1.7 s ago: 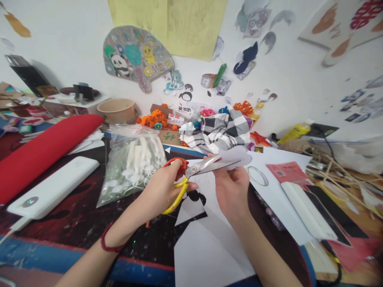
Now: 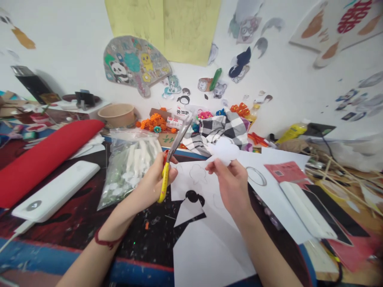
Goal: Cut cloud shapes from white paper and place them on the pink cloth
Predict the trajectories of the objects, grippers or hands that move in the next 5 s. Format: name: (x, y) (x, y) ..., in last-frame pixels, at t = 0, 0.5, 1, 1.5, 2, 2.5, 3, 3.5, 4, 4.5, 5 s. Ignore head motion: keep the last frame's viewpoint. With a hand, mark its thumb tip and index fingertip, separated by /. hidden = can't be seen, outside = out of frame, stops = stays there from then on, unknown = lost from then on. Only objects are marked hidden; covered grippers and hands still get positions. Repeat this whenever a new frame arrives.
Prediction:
red and yellow handled scissors: (172, 151) (168, 155) (174, 156) (186, 170) (189, 174) stops
white paper cloud cutout: (224, 151) (194, 169) (210, 156) (238, 152) (233, 155) stops
left hand: (179, 168)/(176, 164) (184, 167)/(174, 167) (181, 173)/(175, 166) (186, 184)/(181, 174) (190, 186)/(182, 177) (193, 188)/(185, 177) (195, 187)/(184, 179) stops
right hand: (216, 159)/(215, 160) (193, 178)/(193, 179) (203, 167)/(202, 165) (221, 158)/(219, 153) (214, 164)/(214, 157) (213, 166)/(213, 163) stops

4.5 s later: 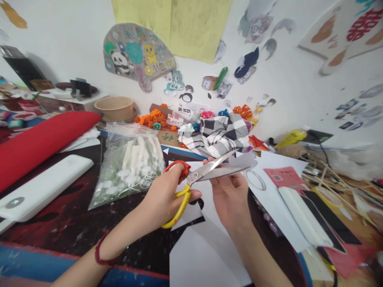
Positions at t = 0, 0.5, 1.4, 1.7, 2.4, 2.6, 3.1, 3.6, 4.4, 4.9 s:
red and yellow handled scissors: (191, 178) (192, 177) (190, 177) (190, 178) (190, 178) (190, 178) (190, 178) (185, 174) (173, 137) (175, 134)
white paper cloud cutout: (241, 161) (240, 161) (244, 163) (245, 162) (245, 163) (246, 163) (246, 163) (245, 158) (202, 164) (202, 156)
left hand: (197, 189)/(185, 179) (198, 188)/(186, 180) (194, 188)/(184, 180) (193, 188)/(183, 179) (192, 187)/(183, 179) (192, 187)/(182, 180) (193, 188)/(184, 181) (184, 185)/(178, 177) (194, 146)/(183, 153) (197, 151)/(183, 147)
right hand: (220, 171)/(221, 165) (220, 170)/(221, 164) (218, 171)/(222, 163) (219, 171)/(222, 164) (219, 171)/(222, 166) (220, 170)/(222, 165) (219, 170)/(222, 164) (225, 165)/(226, 159) (203, 171)/(203, 183) (220, 158)/(216, 163)

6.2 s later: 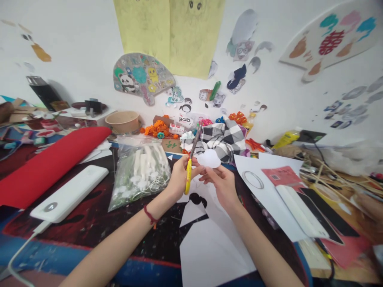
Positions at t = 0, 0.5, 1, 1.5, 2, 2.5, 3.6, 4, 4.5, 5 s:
red and yellow handled scissors: (191, 155) (189, 153) (180, 146) (184, 155) (184, 155) (182, 150) (187, 158) (187, 158) (175, 147) (182, 149)
white paper cloud cutout: (209, 159) (205, 159) (208, 158) (201, 162) (203, 161) (211, 157) (219, 154) (220, 153) (211, 157) (198, 167)
left hand: (205, 166)/(197, 163) (202, 164)/(193, 162) (190, 152)/(183, 157) (198, 166)/(187, 162) (200, 164)/(190, 162) (191, 154)/(183, 161) (180, 162)/(176, 163) (181, 163)/(177, 163) (182, 152)/(177, 161) (195, 159)/(184, 162)
right hand: (207, 167)/(204, 166) (212, 165)/(211, 167) (216, 164)/(214, 166) (210, 167)/(209, 168) (204, 170)/(204, 173) (211, 165)/(210, 168) (217, 162)/(217, 166) (218, 162)/(218, 165) (212, 166)/(211, 169) (201, 176)/(202, 181)

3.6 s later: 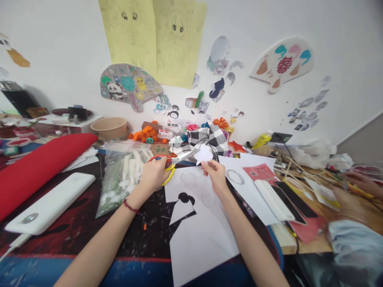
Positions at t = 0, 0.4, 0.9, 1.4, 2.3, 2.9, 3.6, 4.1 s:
red and yellow handled scissors: (175, 160) (175, 160) (163, 151) (170, 152) (165, 151) (171, 153) (176, 159) (179, 161)
white paper cloud cutout: (203, 155) (204, 154) (197, 158) (185, 167) (181, 165) (195, 153) (191, 160) (190, 163)
left hand: (169, 164)/(166, 166) (170, 165)/(166, 166) (170, 154)/(165, 163) (181, 159)/(172, 163) (177, 159)/(169, 160) (182, 162)/(174, 163) (186, 168)/(177, 167) (186, 170)/(180, 168)
right hand: (202, 162)/(203, 165) (203, 162)/(203, 165) (197, 166)/(197, 169) (187, 175)/(189, 180) (189, 175)/(190, 176) (200, 165)/(200, 165) (193, 169)/(193, 171) (193, 169)/(193, 173)

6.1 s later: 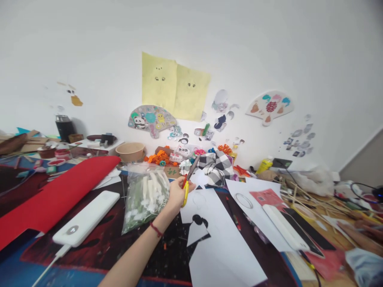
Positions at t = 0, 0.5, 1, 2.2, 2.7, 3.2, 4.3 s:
red and yellow handled scissors: (188, 178) (186, 177) (187, 178) (190, 191) (189, 194) stops
white paper cloud cutout: (199, 178) (197, 177) (198, 177) (212, 180) (209, 188) (210, 184) (208, 185)
left hand: (200, 187)/(192, 185) (197, 186)/(190, 185) (197, 185)/(190, 184) (192, 193)/(192, 192) unknown

